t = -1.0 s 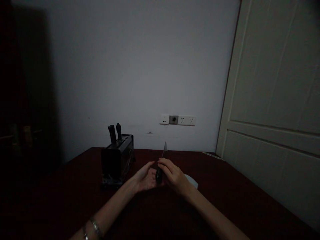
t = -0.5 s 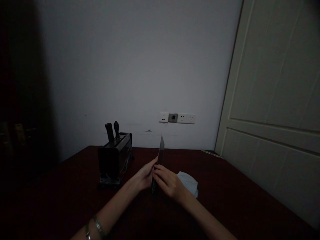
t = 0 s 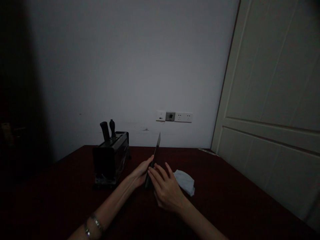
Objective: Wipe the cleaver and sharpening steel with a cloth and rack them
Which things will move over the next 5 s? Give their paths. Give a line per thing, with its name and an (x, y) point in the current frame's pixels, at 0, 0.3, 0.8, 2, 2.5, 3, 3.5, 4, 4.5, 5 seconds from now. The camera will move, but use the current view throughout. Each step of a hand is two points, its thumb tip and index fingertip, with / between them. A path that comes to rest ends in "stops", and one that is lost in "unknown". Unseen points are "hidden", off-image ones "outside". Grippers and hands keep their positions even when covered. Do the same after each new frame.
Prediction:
steel cleaver with black handle: (155, 155) (156, 155) (153, 160) (155, 165) (156, 166) (156, 166) (157, 165) (154, 163) (155, 165) (153, 162)
white cloth: (185, 182) (185, 182) (180, 179) (161, 143) (155, 152) (153, 151) (153, 150) (150, 152) (149, 150) (147, 150)
right hand: (154, 188)/(148, 172) (172, 178)/(166, 165) (179, 185)/(179, 180) (164, 153)/(159, 147) (157, 164)/(153, 160) (156, 161)/(152, 157) (156, 164)/(151, 156) (152, 164)/(150, 156) (154, 157)/(151, 152) (151, 156)/(148, 152)

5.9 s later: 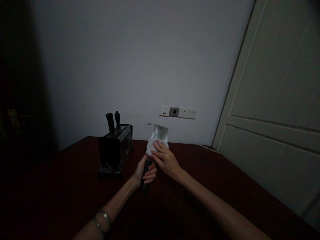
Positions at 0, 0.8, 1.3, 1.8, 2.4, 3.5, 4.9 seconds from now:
white cloth: (156, 147) (159, 140) (153, 143) (159, 135) (159, 136) (160, 134) (164, 135)
right hand: (153, 154)/(150, 150) (156, 149)/(153, 142) (151, 153)/(148, 144) (153, 147)/(148, 139) (153, 142)/(149, 136) (155, 136)/(152, 132) (158, 140)/(154, 135)

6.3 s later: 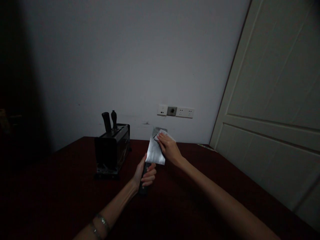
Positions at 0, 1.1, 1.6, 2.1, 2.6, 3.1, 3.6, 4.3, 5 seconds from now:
steel cleaver with black handle: (155, 153) (155, 153) (157, 153) (159, 154) (159, 154) (158, 154) (158, 155) (162, 159) (162, 160)
white cloth: (164, 137) (164, 147) (167, 134) (168, 130) (166, 133) (164, 138) (164, 144) (166, 147) (171, 135)
left hand: (148, 154)/(146, 171) (148, 154)/(146, 170) (149, 153)/(146, 170) (151, 154)/(147, 171) (151, 154)/(147, 171) (150, 153)/(147, 171) (150, 154)/(148, 172) (153, 157)/(152, 175) (154, 158)/(152, 175)
right hand: (158, 143)/(154, 137) (163, 154)/(155, 150) (164, 144)/(156, 139) (164, 140)/(156, 137) (163, 142)/(155, 138) (162, 149)/(153, 145) (161, 155)/(151, 150) (164, 154)/(155, 149) (167, 144)/(159, 139)

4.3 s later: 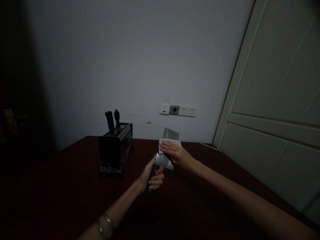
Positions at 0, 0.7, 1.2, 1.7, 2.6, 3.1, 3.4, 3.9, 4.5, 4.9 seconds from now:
steel cleaver with black handle: (165, 157) (165, 158) (166, 160) (166, 159) (160, 155) (162, 156) (159, 156) (160, 154) (160, 154) (160, 151)
white cloth: (170, 145) (174, 133) (172, 134) (171, 132) (163, 132) (163, 135) (160, 139) (165, 133) (168, 138) (171, 128)
left hand: (157, 155)/(155, 173) (157, 156)/(156, 174) (158, 157)/(157, 175) (158, 157)/(157, 175) (154, 154)/(153, 172) (155, 155)/(153, 173) (153, 155)/(152, 172) (153, 154)/(151, 170) stops
right hand: (167, 153)/(158, 148) (170, 142)/(162, 138) (167, 144)/(159, 139) (166, 137)/(159, 133) (158, 137)/(153, 132) (160, 142)/(153, 136) (157, 145)/(150, 139) (161, 140)/(155, 135) (164, 144)/(158, 138) (167, 134)/(160, 130)

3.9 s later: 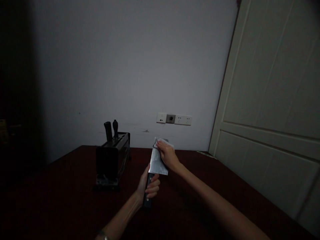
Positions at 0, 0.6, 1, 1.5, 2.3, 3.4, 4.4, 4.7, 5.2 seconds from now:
white cloth: (163, 143) (166, 148) (169, 138) (169, 142) (161, 155) (165, 150) (166, 165) (170, 161) (170, 155)
right hand: (160, 151)/(153, 145) (162, 154)/(156, 148) (165, 145)/(159, 140) (166, 152)/(158, 147) (159, 161)/(150, 157) (163, 158)/(155, 153) (168, 171)/(157, 167) (171, 169)/(161, 165) (169, 165)/(159, 159)

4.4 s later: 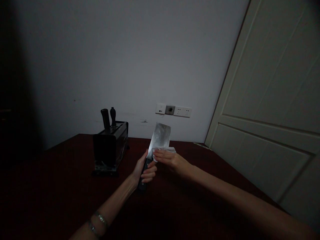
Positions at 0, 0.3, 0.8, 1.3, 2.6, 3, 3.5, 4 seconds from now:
white cloth: (163, 153) (167, 149) (168, 143) (172, 129) (166, 145) (164, 147) (162, 148) (165, 133)
right hand: (165, 158)/(154, 154) (168, 157)/(159, 152) (167, 152)/(157, 147) (169, 137)/(161, 131) (163, 154)/(154, 150) (160, 160)/(151, 155) (160, 158)/(151, 153) (161, 140)/(153, 135)

